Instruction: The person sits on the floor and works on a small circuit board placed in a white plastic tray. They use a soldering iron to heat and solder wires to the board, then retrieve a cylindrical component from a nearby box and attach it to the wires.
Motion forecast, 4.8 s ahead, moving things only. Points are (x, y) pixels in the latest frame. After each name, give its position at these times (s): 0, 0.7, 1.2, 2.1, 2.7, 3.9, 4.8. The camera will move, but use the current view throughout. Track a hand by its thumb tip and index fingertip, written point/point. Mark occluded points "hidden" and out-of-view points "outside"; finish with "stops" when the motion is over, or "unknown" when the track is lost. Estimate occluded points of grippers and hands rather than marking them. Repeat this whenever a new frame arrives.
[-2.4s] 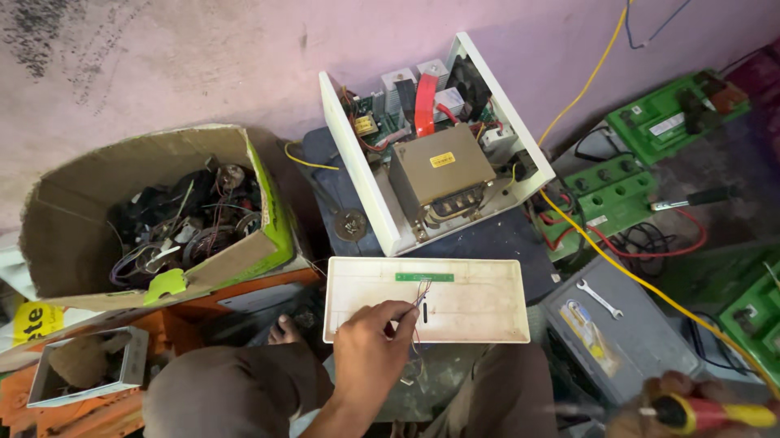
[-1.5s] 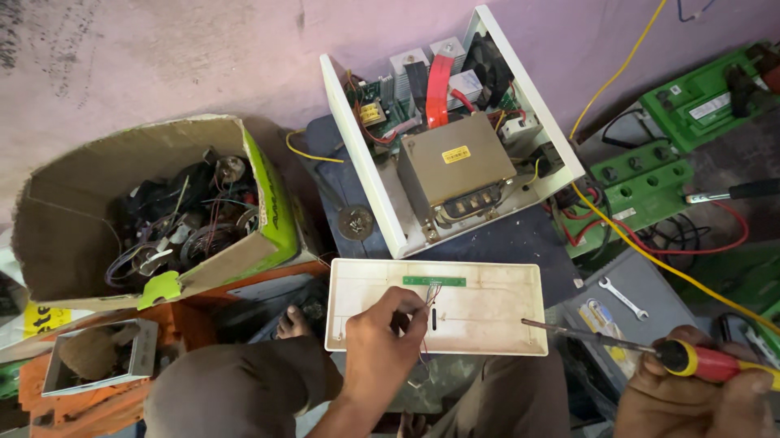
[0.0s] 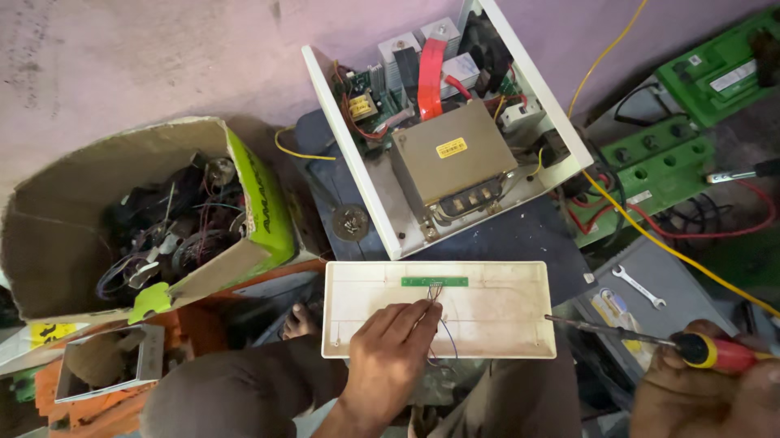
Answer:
red and yellow soldering iron: (709, 353) (695, 346) (692, 346) (711, 357) (712, 372) (708, 375) (705, 377)
bunch of thin wires: (433, 309) (431, 303) (433, 303) (435, 300) (426, 316) stops
left hand: (424, 340)/(434, 307) (433, 332)/(438, 306) (432, 333)/(437, 308) (447, 339)/(453, 317) (439, 350)/(450, 344) (432, 354)/(439, 351) (426, 355)/(433, 353)
right hand: (763, 380)/(729, 369) (733, 369)/(709, 356) (730, 367)/(706, 355) (743, 386)/(724, 376) (746, 399)/(723, 389) (739, 404)/(719, 395) (737, 399)/(721, 394)

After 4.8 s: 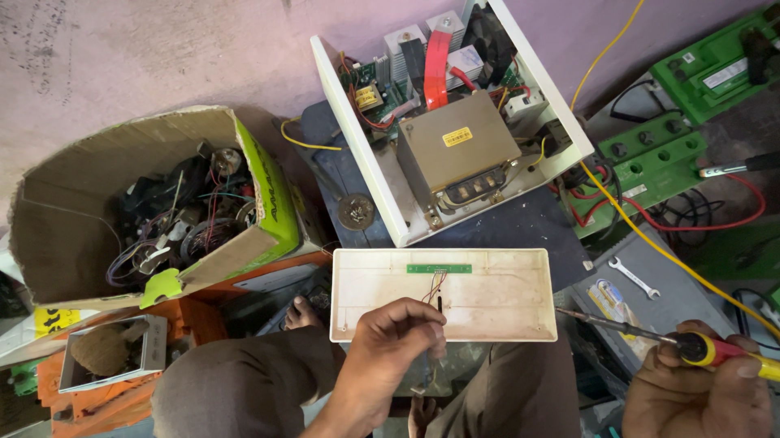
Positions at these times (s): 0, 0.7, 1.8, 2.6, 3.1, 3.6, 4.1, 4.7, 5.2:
red and yellow soldering iron: (707, 349) (706, 350) (704, 344) (702, 332) (687, 333) (675, 325) (650, 318) (556, 283) (547, 280)
bunch of thin wires: (433, 296) (431, 298) (437, 284) (438, 279) stops
left hand: (437, 329)/(444, 327) (434, 317)/(433, 310) (433, 294)/(428, 285) (437, 285)/(430, 288) stops
right hand: (738, 369)/(723, 365) (736, 368)/(721, 366) (734, 365)/(716, 359) (714, 355)/(715, 341) (708, 355)/(717, 340) (698, 347)/(699, 334) (654, 319)/(678, 317) (545, 291)/(581, 271) (534, 288)/(567, 267)

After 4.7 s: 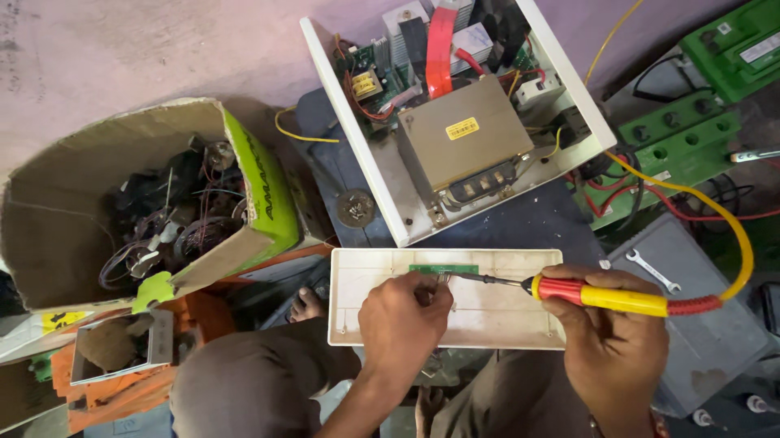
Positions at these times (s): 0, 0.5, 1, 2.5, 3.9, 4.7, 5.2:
red and yellow soldering iron: (568, 291) (558, 288) (551, 290) (547, 291) stops
right hand: (556, 299)/(596, 280) (543, 296)/(581, 275) (537, 297)/(575, 279) (532, 299)/(572, 281) stops

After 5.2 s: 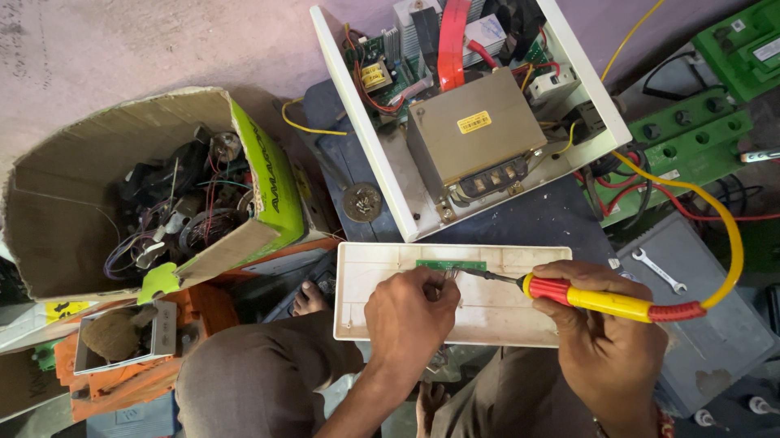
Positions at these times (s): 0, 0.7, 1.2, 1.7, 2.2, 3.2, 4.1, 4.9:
red and yellow soldering iron: (558, 290) (559, 291) (558, 291) (556, 291) (558, 291) (555, 291) (656, 264) (566, 258)
right hand: (542, 296)/(581, 282) (540, 295)/(581, 282) (541, 296)/(582, 284) (540, 295)/(579, 283) (541, 296)/(582, 282) (539, 296)/(579, 279) (644, 271)/(692, 265) (549, 261)/(580, 238)

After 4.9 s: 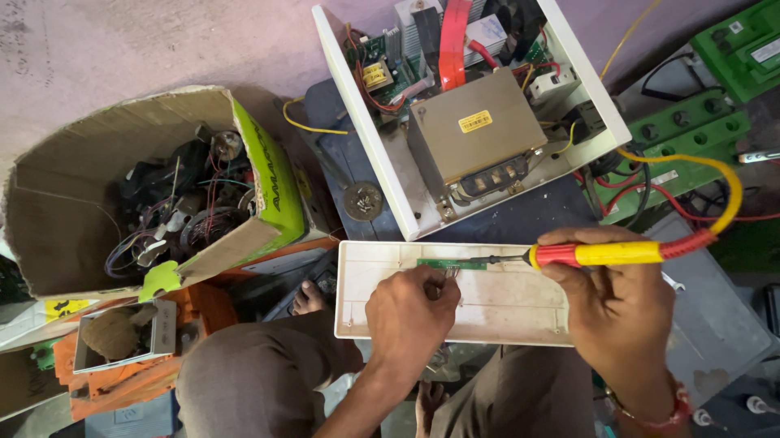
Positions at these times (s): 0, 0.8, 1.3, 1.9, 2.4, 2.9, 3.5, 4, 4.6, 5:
red and yellow soldering iron: (565, 255) (547, 260) (545, 260) (542, 262) stops
right hand: (548, 259)/(579, 235) (535, 262)/(563, 241) (531, 263)/(554, 242) (529, 262)/(548, 246) (528, 266)/(551, 247) stops

